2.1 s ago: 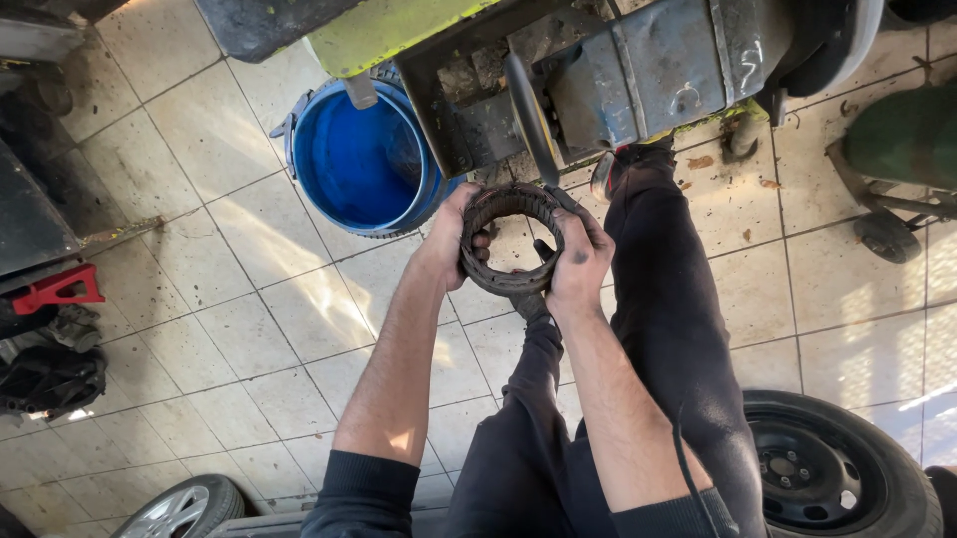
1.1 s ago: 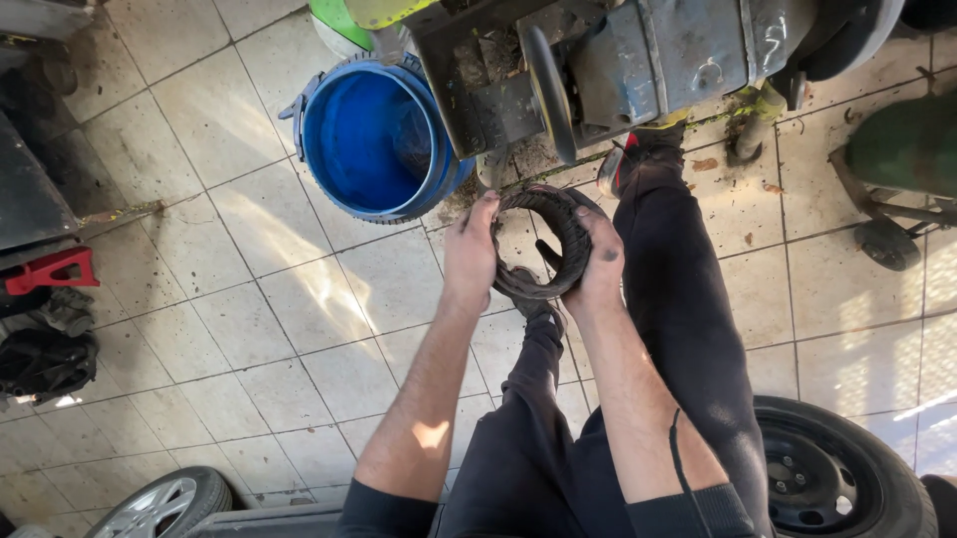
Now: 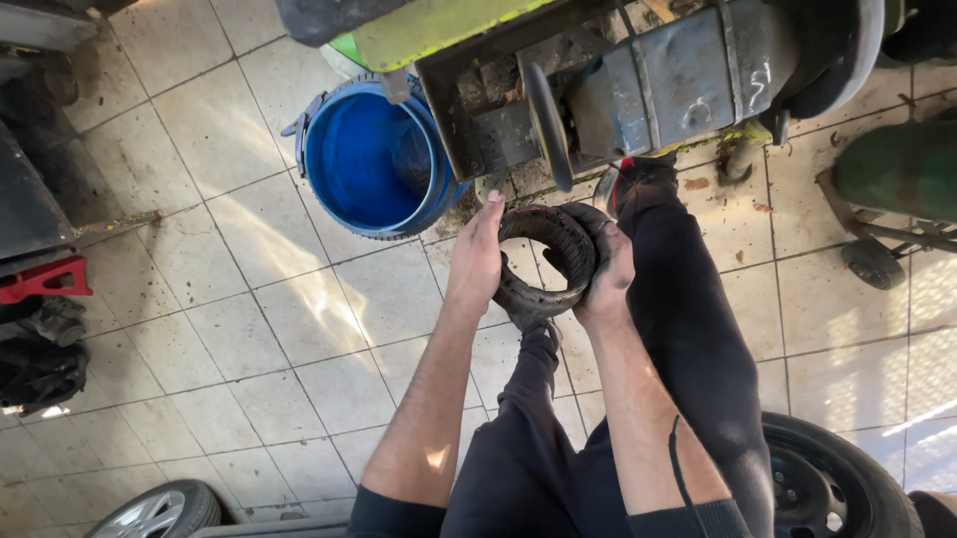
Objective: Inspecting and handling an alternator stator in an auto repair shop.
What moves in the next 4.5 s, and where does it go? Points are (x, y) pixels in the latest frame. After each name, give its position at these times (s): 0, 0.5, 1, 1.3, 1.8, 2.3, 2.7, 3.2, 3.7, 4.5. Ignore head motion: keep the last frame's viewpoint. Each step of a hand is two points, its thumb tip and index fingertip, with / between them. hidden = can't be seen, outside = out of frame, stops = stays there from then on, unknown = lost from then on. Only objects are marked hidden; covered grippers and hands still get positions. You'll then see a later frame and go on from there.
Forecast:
dark ring-shaped alternator stator: (541, 260) (541, 252) (541, 252) (543, 251) (542, 252) (542, 250) (541, 256) (552, 265) (596, 259) (608, 249)
left hand: (496, 196)/(499, 202) (489, 178)/(496, 182) (491, 184)/(496, 187) (493, 183)/(497, 183) (497, 182)/(498, 185) (497, 182)/(498, 187) (492, 191)/(496, 197) (480, 217)/(529, 210) (514, 224)/(533, 220) (587, 208)/(577, 208)
right hand: (612, 219)/(572, 202) (612, 209)/(568, 199) (613, 205)/(566, 195) (613, 208)/(568, 195) (611, 210)/(569, 194) (611, 211)/(568, 194) (610, 214)/(567, 197) (611, 234)/(580, 207) (617, 210)/(622, 218) (618, 196)/(628, 201)

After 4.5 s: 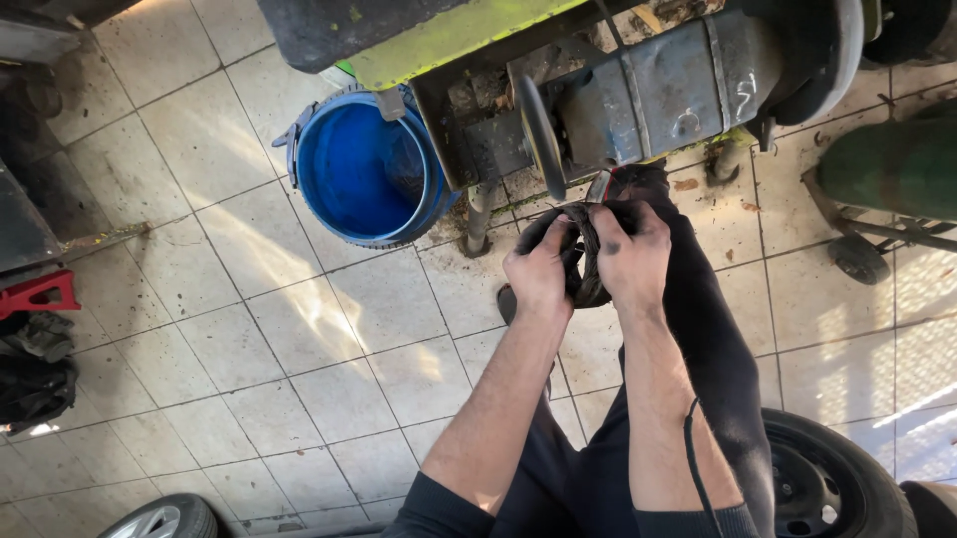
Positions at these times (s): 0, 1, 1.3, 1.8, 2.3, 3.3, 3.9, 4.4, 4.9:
dark ring-shaped alternator stator: (586, 254) (586, 254) (587, 257) (585, 256) (588, 257) (533, 251) (521, 252) stops
left hand: (564, 214)/(555, 215) (569, 216)/(559, 214) (573, 216)/(560, 213) (576, 215)/(562, 211) (576, 219)/(564, 216) (558, 218)/(553, 213) (567, 252)/(556, 256) (568, 244)/(553, 236) (566, 242)/(552, 242)
right hand: (594, 203)/(604, 207) (598, 201)/(605, 207) (600, 206)/(606, 210) (603, 205)/(606, 207) (601, 212)/(607, 216) (589, 227)/(588, 239) (562, 251)/(564, 237) (555, 236)/(557, 233) (553, 234)/(556, 234)

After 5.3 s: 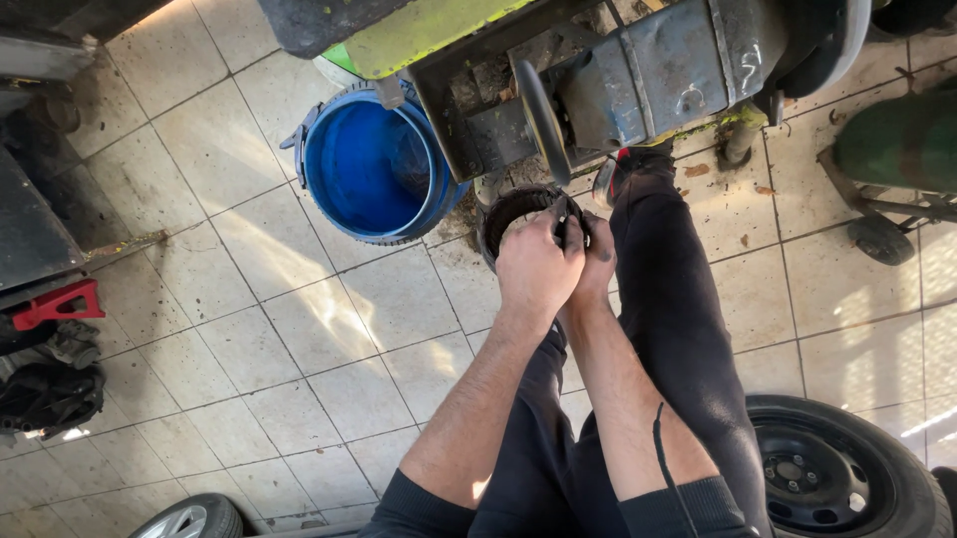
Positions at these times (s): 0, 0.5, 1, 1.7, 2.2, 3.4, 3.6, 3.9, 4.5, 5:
dark ring-shaped alternator stator: (531, 235) (540, 249) (553, 261) (565, 253) (570, 256) (568, 244) (567, 244) (566, 247) (566, 260) (579, 260)
left hand: (575, 223)/(563, 217) (569, 223)/(545, 199) (555, 219)/(552, 200) (471, 213)/(448, 195) (532, 201)/(543, 195) (530, 189)/(541, 180) (532, 193)/(542, 181) (528, 195)/(541, 184) (538, 204)/(545, 189) (545, 204)/(547, 192)
right hand: (559, 220)/(565, 221) (586, 218)/(581, 225) (588, 225)/(591, 236) (623, 221)/(618, 246) (633, 222)/(601, 232) (628, 212)/(598, 225) (629, 213)/(598, 225) (629, 214)/(596, 226) (624, 220)/(584, 230) (639, 217)/(605, 227)

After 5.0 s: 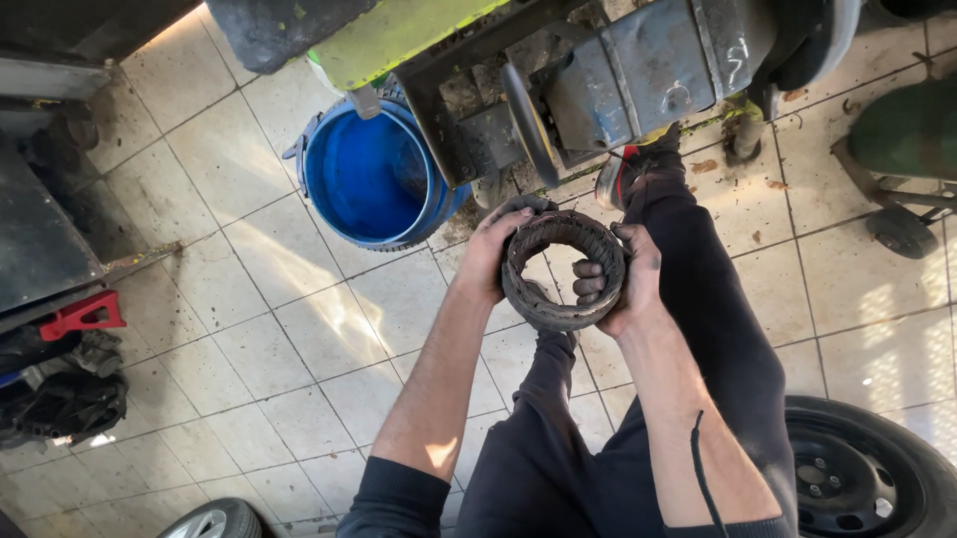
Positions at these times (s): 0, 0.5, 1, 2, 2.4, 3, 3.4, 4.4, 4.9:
dark ring-shaped alternator stator: (562, 271) (583, 253) (588, 247) (562, 288) (527, 268) (536, 244) stops
left hand: (527, 216)/(530, 204) (540, 206)/(552, 207) (544, 203)/(558, 205) (503, 253)/(538, 268) (474, 219)/(496, 236) (483, 196)/(502, 218) stops
right hand: (620, 226)/(587, 237) (638, 201)/(634, 211) (641, 198)/(634, 203) (638, 244)/(615, 250) (596, 218)/(562, 206) (587, 209)/(559, 199) stops

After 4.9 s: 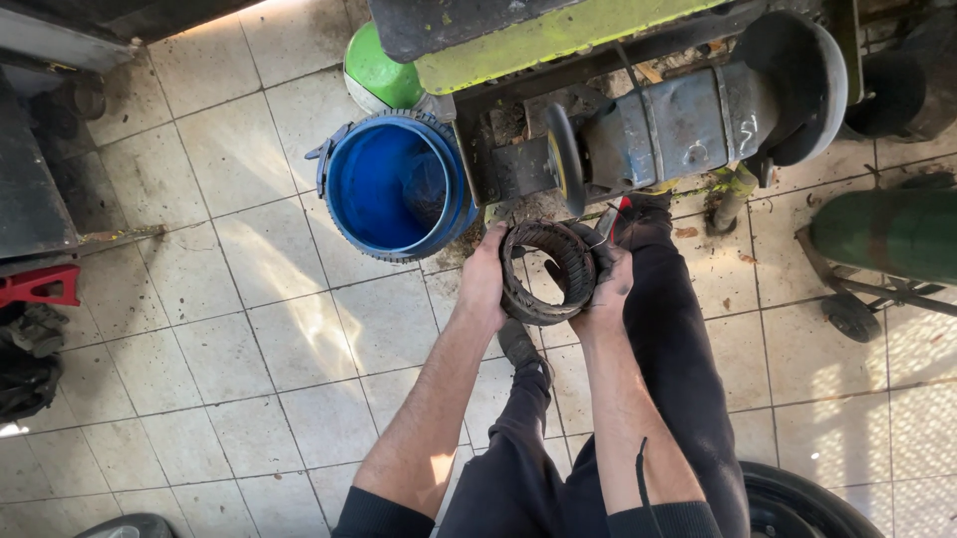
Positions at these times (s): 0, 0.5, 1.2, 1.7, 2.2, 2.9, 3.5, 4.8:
dark ring-shaped alternator stator: (547, 272) (547, 275) (559, 298) (553, 300) (559, 284) (554, 287) (533, 286) (549, 311)
left hand: (509, 216)/(522, 238) (504, 222)/(519, 242) (529, 250)/(542, 256) (562, 260)/(559, 247) (573, 244)/(561, 233) (568, 248)/(556, 236) (526, 248)/(519, 238) (556, 271)/(525, 271)
right hand: (605, 238)/(578, 228) (605, 232)/(582, 227) (636, 249)/(582, 258) (633, 252)/(581, 266) (641, 241)/(587, 250) (632, 243)/(582, 253) (609, 223)/(554, 256) (619, 265)/(566, 273)

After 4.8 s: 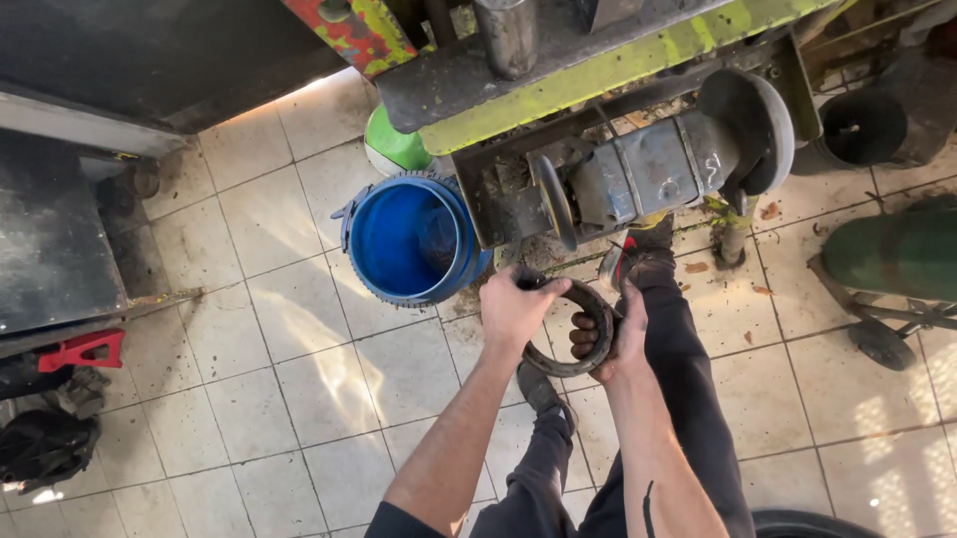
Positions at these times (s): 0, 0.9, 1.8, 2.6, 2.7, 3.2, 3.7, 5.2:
dark ring-shaped alternator stator: (565, 326) (570, 308) (567, 314) (575, 311) (572, 308) (569, 309) (566, 304) (592, 307)
left hand: (568, 286)/(540, 289) (570, 276)/(539, 274) (565, 282)/(532, 279) (580, 274)/(542, 266) (581, 273)/(542, 267) (577, 272)/(541, 268) (560, 273)/(538, 264) (575, 282)/(556, 291)
right hand: (628, 280)/(579, 292) (639, 276)/(594, 287) (630, 277)/(595, 292) (640, 276)/(601, 283) (638, 273)/(598, 281) (633, 274)/(598, 282) (640, 281)/(605, 284) (640, 271)/(623, 274)

